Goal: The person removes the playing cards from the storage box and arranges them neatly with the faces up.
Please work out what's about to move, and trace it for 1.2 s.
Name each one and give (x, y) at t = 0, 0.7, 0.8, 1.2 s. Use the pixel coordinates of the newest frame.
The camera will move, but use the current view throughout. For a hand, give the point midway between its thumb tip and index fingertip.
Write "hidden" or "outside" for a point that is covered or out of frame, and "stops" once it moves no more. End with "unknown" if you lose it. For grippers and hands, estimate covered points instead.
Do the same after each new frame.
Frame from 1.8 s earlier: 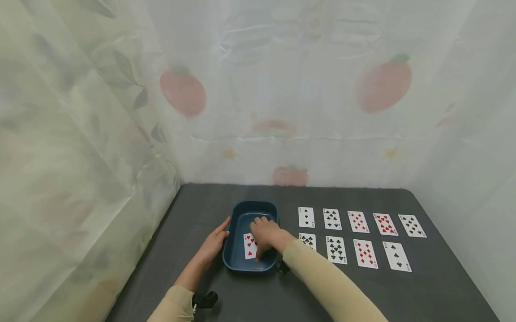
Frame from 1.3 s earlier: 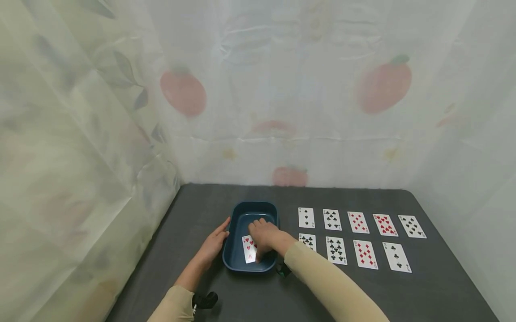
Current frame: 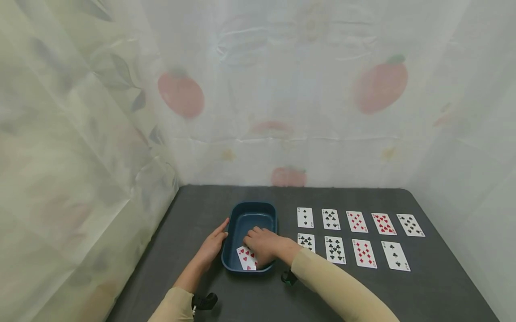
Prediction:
seven of hearts card: (248, 258) (252, 245) (253, 241) (263, 231)
right hand: (243, 259) (245, 246) (247, 242) (257, 232)

